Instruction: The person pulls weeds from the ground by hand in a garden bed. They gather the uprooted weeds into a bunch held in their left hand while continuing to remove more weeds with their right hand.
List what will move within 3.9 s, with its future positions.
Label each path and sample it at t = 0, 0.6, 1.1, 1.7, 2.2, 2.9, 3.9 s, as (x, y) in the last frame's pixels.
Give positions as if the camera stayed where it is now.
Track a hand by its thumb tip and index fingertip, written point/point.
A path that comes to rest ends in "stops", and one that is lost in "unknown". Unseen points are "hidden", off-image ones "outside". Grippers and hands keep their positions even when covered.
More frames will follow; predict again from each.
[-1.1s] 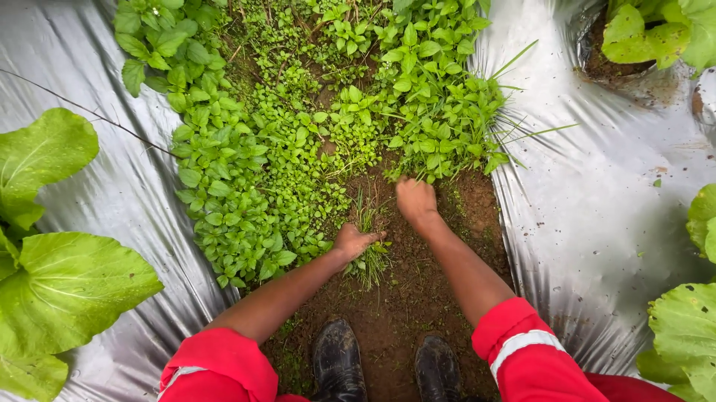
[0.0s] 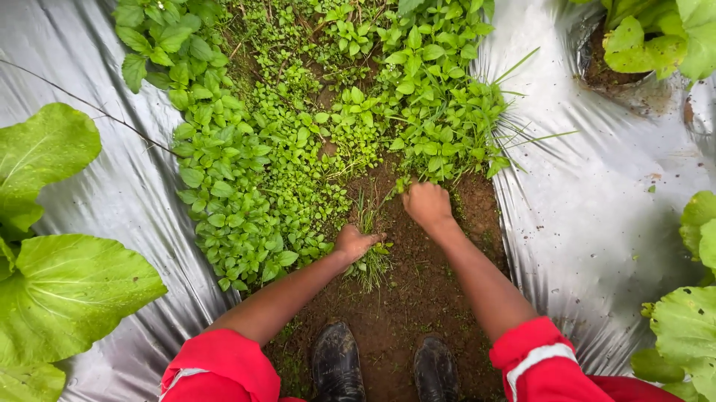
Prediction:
bunch of weeds: (369, 257) (369, 255) (369, 256) (370, 255) (371, 252) (395, 243) (373, 251)
small green weed sprig: (401, 186) (394, 221) hidden hidden hidden hidden hidden
small green weed sprig: hidden hidden (412, 178) (414, 174) (412, 226) hidden hidden
left hand: (380, 238)/(365, 250) (380, 238)/(364, 249) (380, 238)/(363, 249) (380, 238)/(365, 249) (382, 233)/(364, 248) (418, 251)/(386, 250) (386, 241)/(371, 245)
right hand: (407, 197)/(417, 198) (395, 230)/(395, 235) (408, 191)/(411, 203) (428, 170)/(419, 176) (403, 222)/(404, 235) (409, 258)/(405, 262) (407, 242)/(405, 220)

